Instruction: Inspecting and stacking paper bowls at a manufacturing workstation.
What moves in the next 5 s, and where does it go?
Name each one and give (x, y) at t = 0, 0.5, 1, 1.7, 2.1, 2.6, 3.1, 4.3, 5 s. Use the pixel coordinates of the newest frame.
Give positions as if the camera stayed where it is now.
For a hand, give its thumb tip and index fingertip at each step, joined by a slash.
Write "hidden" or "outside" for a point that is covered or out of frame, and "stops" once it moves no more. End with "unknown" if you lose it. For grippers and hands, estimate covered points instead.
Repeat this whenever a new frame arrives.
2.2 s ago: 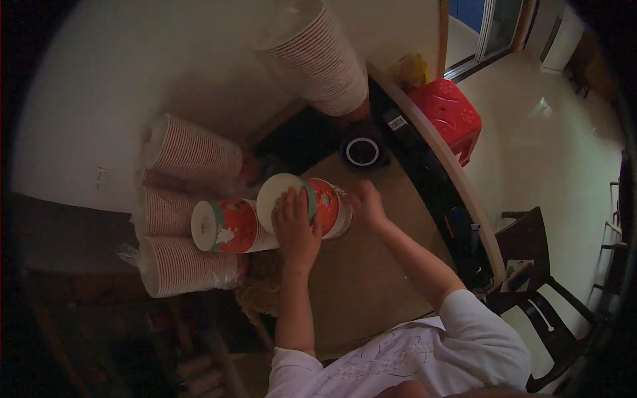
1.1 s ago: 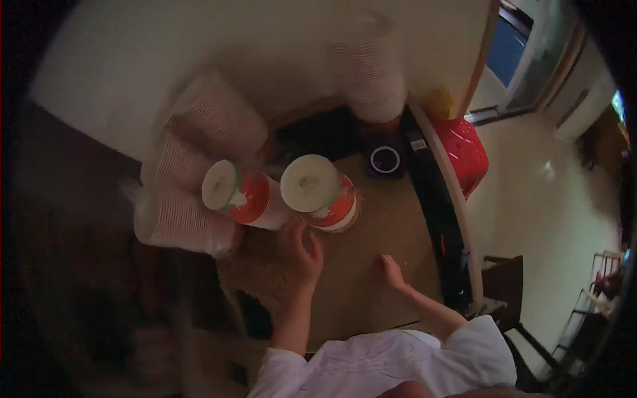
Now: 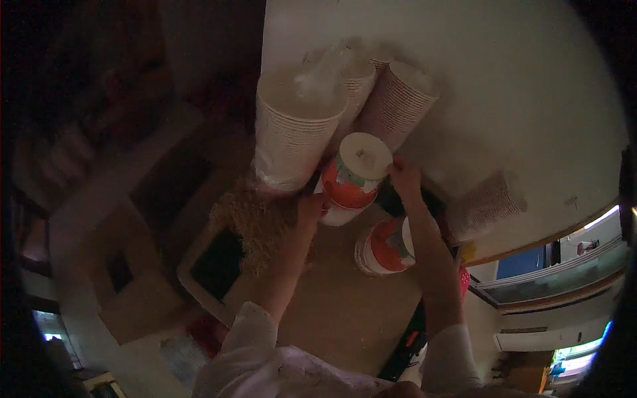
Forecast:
orange and green paper bowl: (356, 172) (379, 215) (350, 327) (359, 326) stops
piece of brown twine: hidden hidden hidden hidden hidden (305, 353) (309, 358) (324, 360) (327, 362)
left hand: (325, 198)/(328, 202) (328, 219)/(330, 211) (320, 350)/(323, 348) (275, 245)/(274, 238) (277, 274)/(282, 265) (300, 356)/(299, 353) (306, 360)/(305, 358) (320, 367)/(317, 364) (323, 366)/(321, 363)
right hand: (391, 166)/(395, 163) (433, 232)/(439, 216) (379, 334)/(374, 330) (390, 338)/(397, 331) (381, 355)/(380, 350) (310, 358)/(302, 358) (328, 356)/(320, 357) (332, 362)/(331, 356) (334, 364)/(326, 366)

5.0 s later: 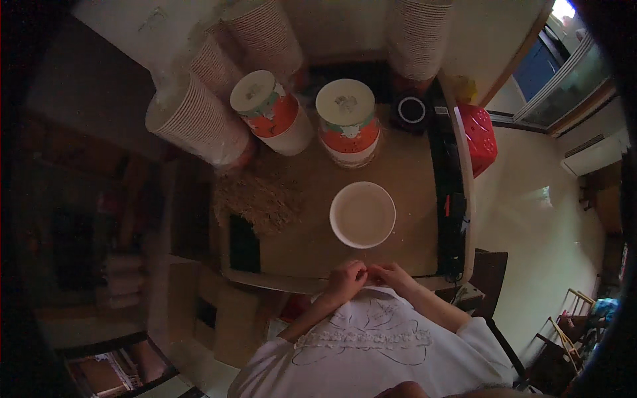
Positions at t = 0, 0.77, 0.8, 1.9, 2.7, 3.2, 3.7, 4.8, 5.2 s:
orange and green paper bowl: (362, 215) (362, 215) (362, 215) (334, 216) (333, 221) (342, 224) stops
piece of brown twine: (366, 268) (369, 264) (371, 260) (376, 237) (371, 243) (376, 243) (371, 256) stops
left hand: (365, 273)/(361, 271) (365, 273)/(363, 269) (362, 267)/(360, 263) (354, 242)/(354, 234) (353, 236)/(350, 219) (369, 246)/(374, 231) (368, 258)/(366, 257) stops
right hand: (374, 266)/(369, 272) (378, 256)/(376, 258) (381, 254)/(378, 256) (381, 236)/(379, 237) (371, 234)/(371, 235) (380, 241)/(380, 242) (375, 257)/(376, 255) stops

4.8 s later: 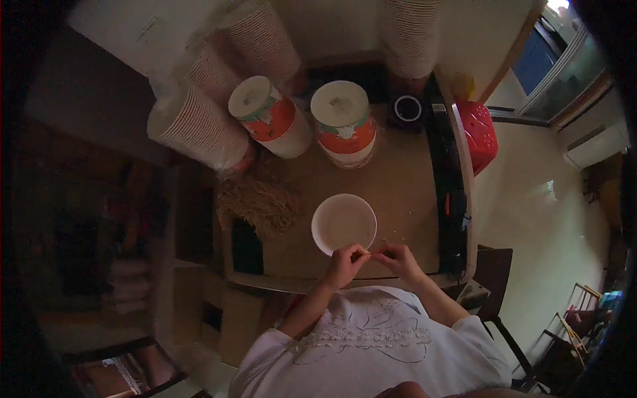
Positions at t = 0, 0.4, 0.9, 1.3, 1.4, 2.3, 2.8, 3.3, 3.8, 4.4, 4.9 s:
orange and green paper bowl: (344, 225) (344, 225) (344, 222) (330, 224) (328, 223) (340, 229) stops
piece of brown twine: (370, 255) (371, 253) (381, 242) (372, 234) (368, 234) (363, 258) (341, 257) (323, 253) stops
left hand: (367, 256)/(365, 255) (367, 254)/(369, 253) (364, 234)/(361, 232) (359, 234)/(350, 216) (357, 234)/(348, 216) (359, 262)/(361, 255) (337, 258)/(336, 258) (321, 256)/(318, 252) stops
right hand: (377, 258)/(376, 257) (378, 254)/(379, 255) (381, 238)/(382, 240) (368, 227)/(369, 227) (365, 227)/(366, 228) (367, 259)/(367, 259) (347, 257)/(346, 253) (335, 249)/(335, 246) (327, 248)/(328, 245) stops

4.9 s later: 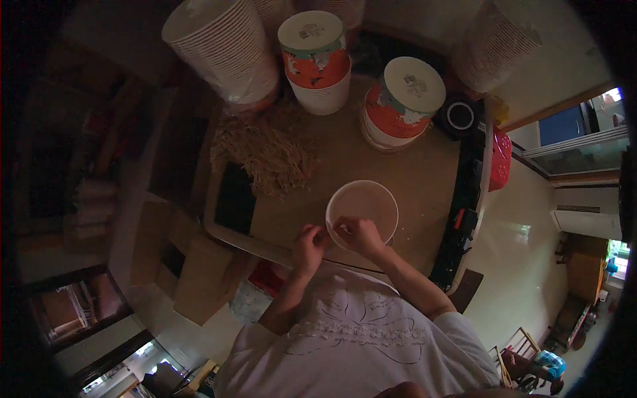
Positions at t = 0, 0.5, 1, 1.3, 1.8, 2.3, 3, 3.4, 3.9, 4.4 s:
orange and green paper bowl: (362, 213) (364, 212) (369, 211) (369, 209) (393, 209) (398, 201) (395, 192) (399, 192) (397, 192) (394, 191)
piece of brown twine: (329, 233) (331, 232) (344, 227) (352, 231) (365, 238) (367, 240) (376, 232) stops
left hand: (325, 236)/(322, 231) (327, 235)/(325, 231) (325, 234)/(322, 229) (323, 232)/(322, 221) (364, 230)/(361, 230) (366, 235)/(366, 236) (378, 227)/(377, 226) stops
right hand: (339, 230)/(338, 226) (340, 230)/(339, 227) (344, 229)/(347, 225) (345, 226)/(347, 223) (361, 247)/(358, 243) (374, 243)/(377, 239) (371, 232)/(370, 227) (382, 233)/(383, 228) (377, 239)/(380, 233) (399, 223)/(391, 228)

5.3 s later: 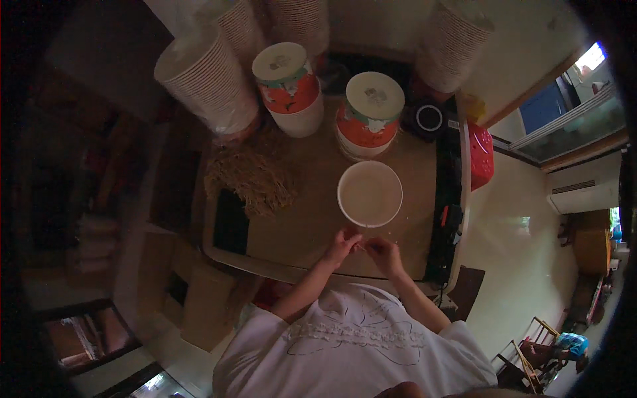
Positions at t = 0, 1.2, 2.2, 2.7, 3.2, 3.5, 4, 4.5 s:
right hand: (367, 248)/(367, 245) (369, 248)/(369, 245) (368, 246)/(366, 244) (368, 233)/(365, 233) (365, 248)/(363, 245) (377, 255)/(377, 253) (377, 250)/(377, 248) (367, 244)/(366, 242)

